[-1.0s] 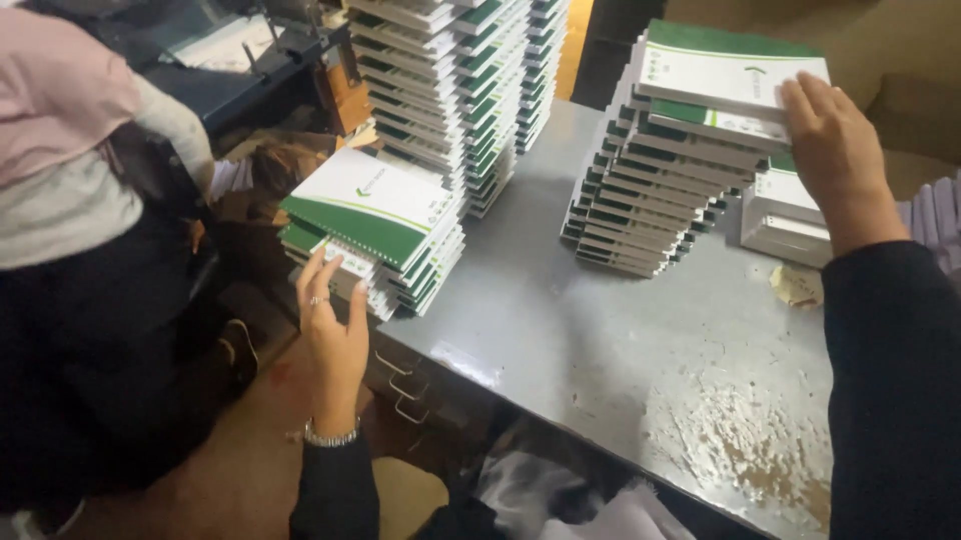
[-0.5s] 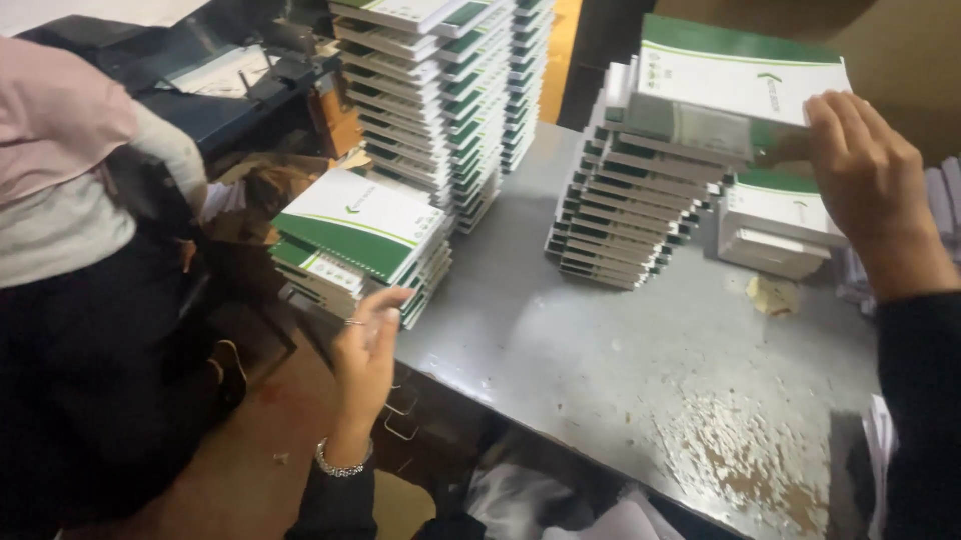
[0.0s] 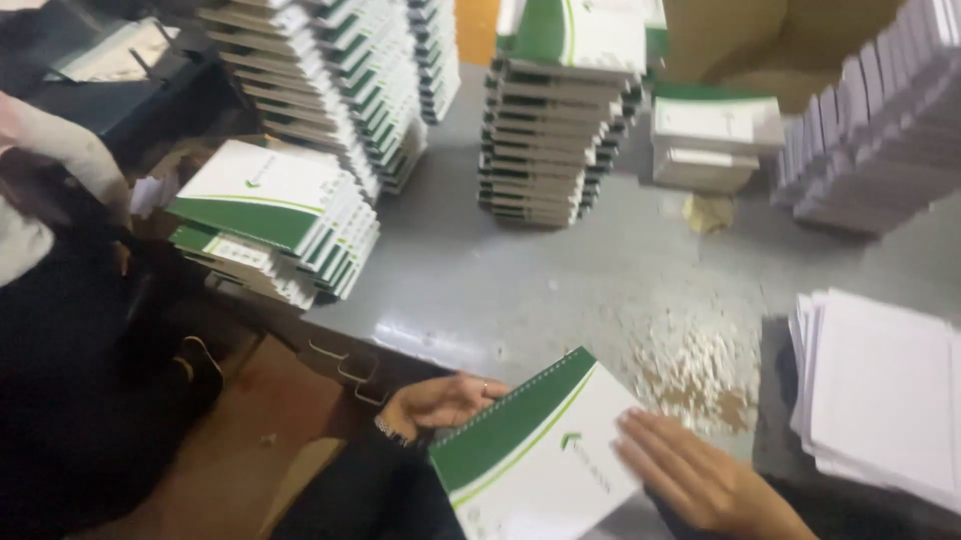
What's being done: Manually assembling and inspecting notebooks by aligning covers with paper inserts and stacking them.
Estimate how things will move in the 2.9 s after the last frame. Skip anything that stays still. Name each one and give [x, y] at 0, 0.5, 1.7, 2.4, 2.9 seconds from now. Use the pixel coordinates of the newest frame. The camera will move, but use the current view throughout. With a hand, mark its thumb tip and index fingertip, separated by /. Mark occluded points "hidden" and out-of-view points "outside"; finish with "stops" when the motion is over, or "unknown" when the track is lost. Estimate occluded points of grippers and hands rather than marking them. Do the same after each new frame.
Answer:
notebook block of punched white pages: [541, 453] [653, 392] [679, 380] [667, 378] [666, 379]
green and white notebook cover: [541, 449] [654, 388] [506, 313] [473, 336] [473, 336]
left hand: [468, 364]/[526, 396] [608, 388]/[613, 367] [491, 353]/[491, 356] [562, 425]/[574, 446] [613, 420]/[614, 437]
right hand: [652, 476]/[623, 441] [684, 422]/[683, 415] [696, 438]/[698, 401] [721, 413]/[740, 384] [729, 417]/[745, 386]

